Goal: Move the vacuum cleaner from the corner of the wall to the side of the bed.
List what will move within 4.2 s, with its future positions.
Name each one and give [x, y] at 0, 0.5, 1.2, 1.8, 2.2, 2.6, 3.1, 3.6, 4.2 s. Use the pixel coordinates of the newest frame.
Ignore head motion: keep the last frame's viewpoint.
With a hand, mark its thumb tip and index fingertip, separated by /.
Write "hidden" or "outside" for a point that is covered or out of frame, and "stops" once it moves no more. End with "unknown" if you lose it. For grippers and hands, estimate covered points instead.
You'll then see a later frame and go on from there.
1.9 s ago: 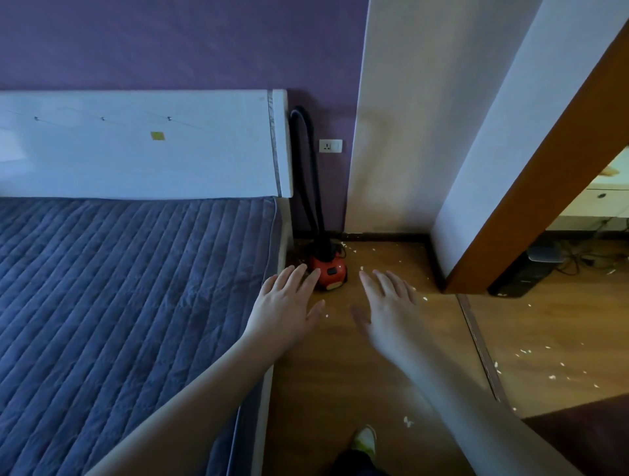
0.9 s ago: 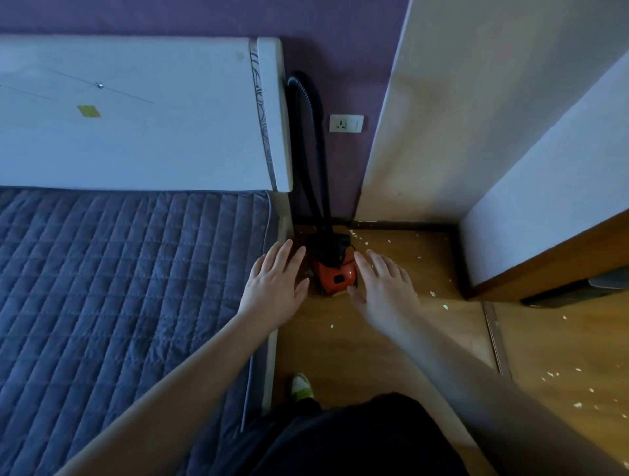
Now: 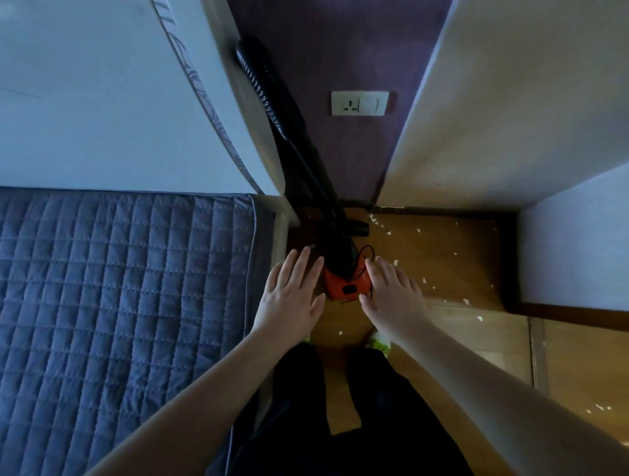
black power cord with plug: [362, 255] [362, 255] [362, 255] [350, 248] [355, 254] [342, 266] [330, 285] [318, 291] [319, 293]
left hand: [324, 292]/[317, 256] [318, 271]/[317, 252] [317, 271]/[318, 255] [321, 268]/[321, 251] [324, 263]/[317, 252] [332, 251]/[335, 257] [321, 263]/[323, 263] [301, 263]/[305, 261] [302, 262]/[302, 264]
right hand: [360, 291]/[370, 255] [337, 269]/[344, 248] [342, 274]/[337, 255] [345, 261]/[342, 254] [352, 258]/[350, 250] [343, 266]/[339, 257] [340, 289]/[337, 282] [331, 281]/[329, 274] [339, 255]/[334, 253]

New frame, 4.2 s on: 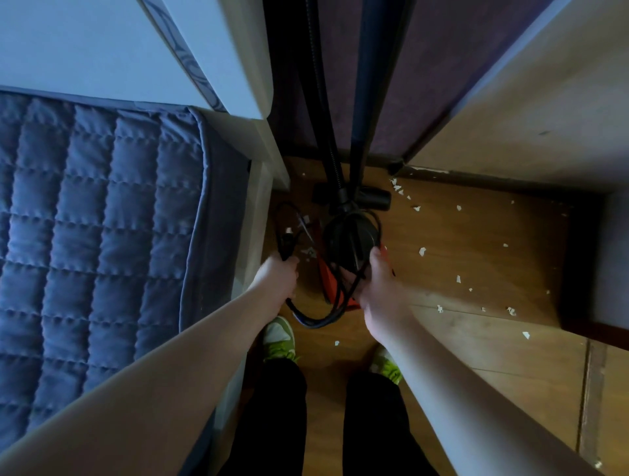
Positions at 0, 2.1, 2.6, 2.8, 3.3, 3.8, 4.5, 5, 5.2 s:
red and black canister vacuum cleaner: [350, 257] [370, 275] [438, 376] outside hidden hidden hidden hidden hidden
black vacuum wand with hose: [371, 83] [338, 54] hidden hidden hidden hidden hidden hidden hidden
black power cord with plug: [314, 294] [392, 244] [490, 348] outside hidden hidden hidden hidden hidden
left hand: [296, 257]/[294, 258] [385, 148]/[376, 132] unknown
right hand: [369, 251]/[356, 244] [378, 243]/[374, 255] unknown

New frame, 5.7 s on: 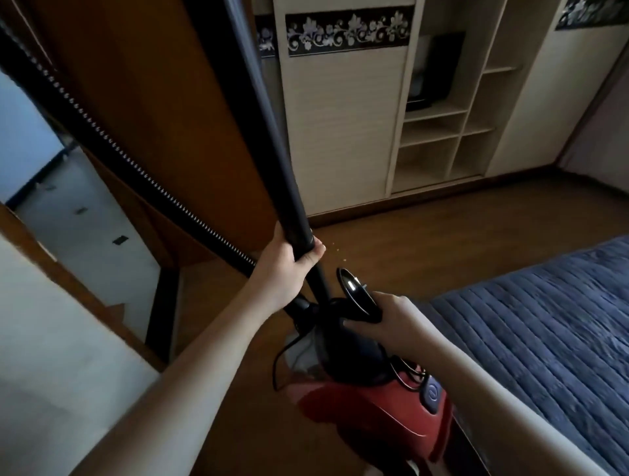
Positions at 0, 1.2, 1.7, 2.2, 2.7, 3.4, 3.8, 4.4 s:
red and black canister vacuum cleaner: [366, 381] [330, 191] [378, 158] [419, 144] [458, 133] [544, 131] [581, 136] outside
black vacuum wand with hose: [267, 152] [295, 90] [371, 76] [424, 67] [488, 61] [571, 60] [621, 66] outside
black power cord with plug: [359, 296] [339, 166] [386, 141] [432, 130] [477, 121] [560, 122] [599, 127] outside
left hand: [320, 246]/[312, 235] [318, 131]/[316, 130] [380, 113]/[378, 112] [425, 100]/[424, 99] [480, 92]/[480, 92] [563, 96]/[565, 92] [606, 99]/[607, 98] outside
right hand: [345, 323]/[359, 316] [329, 174]/[335, 173] [377, 148]/[383, 148] [421, 135]/[429, 135] [465, 125]/[473, 125] [549, 126]/[558, 124] [587, 130]/[594, 131] outside

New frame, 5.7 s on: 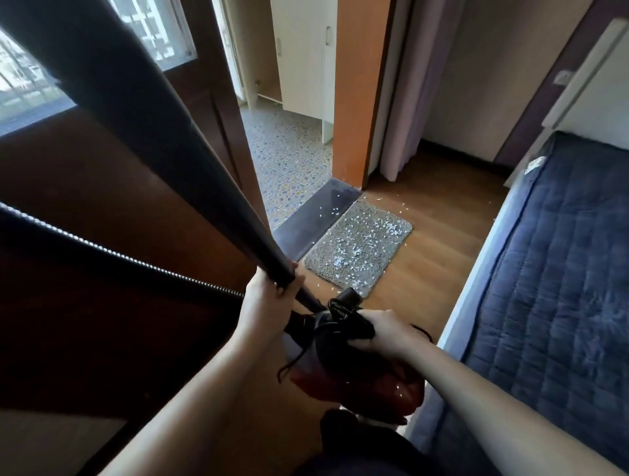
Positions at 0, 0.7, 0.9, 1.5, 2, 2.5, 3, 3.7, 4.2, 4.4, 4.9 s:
red and black canister vacuum cleaner: [352, 368] [420, 221] [432, 194] [489, 139] [527, 112] [516, 88] [523, 76] [516, 98] [487, 139] [483, 149] [480, 159]
black vacuum wand with hose: [201, 177] [388, 69] [418, 47] [505, 18] [546, 9] outside outside [510, 26] [507, 79] [506, 92] [504, 100]
black power cord with plug: [349, 319] [419, 200] [433, 178] [498, 135] [530, 111] [520, 89] [525, 77] [509, 101] [487, 141] [484, 151] [481, 160]
left hand: [299, 278]/[291, 267] [405, 162]/[401, 157] [423, 137]/[419, 131] [492, 95]/[490, 89] [521, 74]/[519, 69] [510, 51]/[509, 47] [518, 41]/[516, 39] [507, 69]/[506, 69] [498, 108]/[499, 107] [496, 118]/[495, 118] [495, 126]/[496, 125]
right hand: [349, 344]/[350, 329] [417, 214]/[421, 210] [430, 190]/[432, 186] [490, 141]/[492, 141] [525, 114]/[525, 113] [514, 91]/[515, 93] [522, 79]/[522, 80] [509, 100]/[509, 102] [483, 138]/[484, 142] [480, 149]/[481, 152] [477, 158]/[479, 162]

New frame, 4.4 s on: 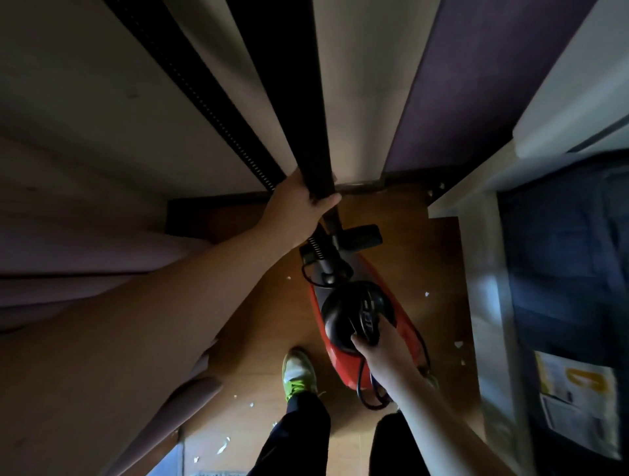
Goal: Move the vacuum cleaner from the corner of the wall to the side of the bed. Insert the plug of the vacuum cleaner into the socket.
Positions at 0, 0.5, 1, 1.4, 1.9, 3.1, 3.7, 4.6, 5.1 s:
red and black canister vacuum cleaner: [362, 322] [365, 295] [359, 288] [368, 295] stops
black vacuum wand with hose: [300, 113] [320, 123] [316, 143] [270, 146] [194, 114] stops
black power cord with plug: [369, 322] [368, 286] [366, 265] [397, 265] [400, 254] [390, 254] [357, 255] [453, 247] [559, 139]
left hand: [336, 196]/[331, 182] [345, 186]/[346, 174] [345, 185]/[335, 170] [324, 202]/[311, 183] [347, 251]/[356, 250] [379, 273]/[387, 262] [330, 226]/[345, 228] [388, 279]/[413, 291] [304, 233]/[334, 220]
right hand: [353, 336]/[359, 318] [357, 298]/[364, 285] [361, 277]/[360, 265] [373, 273]/[383, 266] [396, 257]/[387, 250] [504, 253]/[482, 238] [504, 293]/[494, 285] [483, 238]/[446, 242] [554, 171]/[509, 165]

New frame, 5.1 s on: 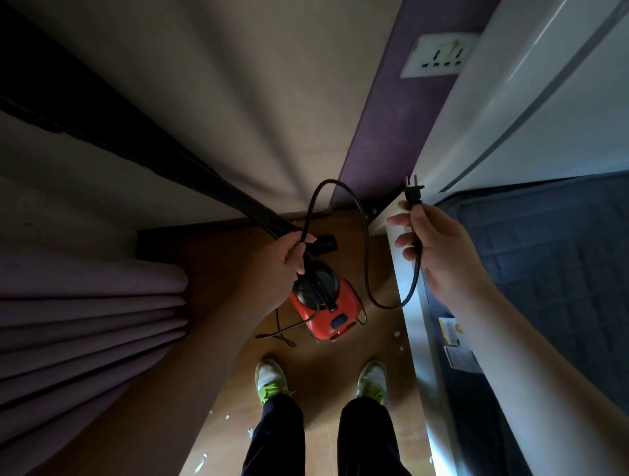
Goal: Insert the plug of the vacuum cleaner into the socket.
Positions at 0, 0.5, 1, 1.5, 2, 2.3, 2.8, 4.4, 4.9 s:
black power cord with plug: [413, 196] [416, 124] [431, 85] [432, 81] [433, 69] [433, 69] [428, 83] [395, 181] [412, 208]
left hand: [301, 244]/[316, 236] [328, 184]/[333, 165] [357, 163]/[360, 143] [366, 160]/[365, 141] [366, 155]/[364, 137] [365, 154]/[363, 137] [363, 154]/[360, 135] [364, 218]/[364, 219] [298, 306]/[310, 298]
right hand: [414, 209]/[397, 207] [413, 137]/[402, 146] [434, 97]/[415, 106] [437, 91]/[424, 104] [452, 76]/[442, 83] [444, 84]/[434, 95] [436, 107]/[427, 106] [328, 307]/[327, 317] [347, 325]/[342, 339]

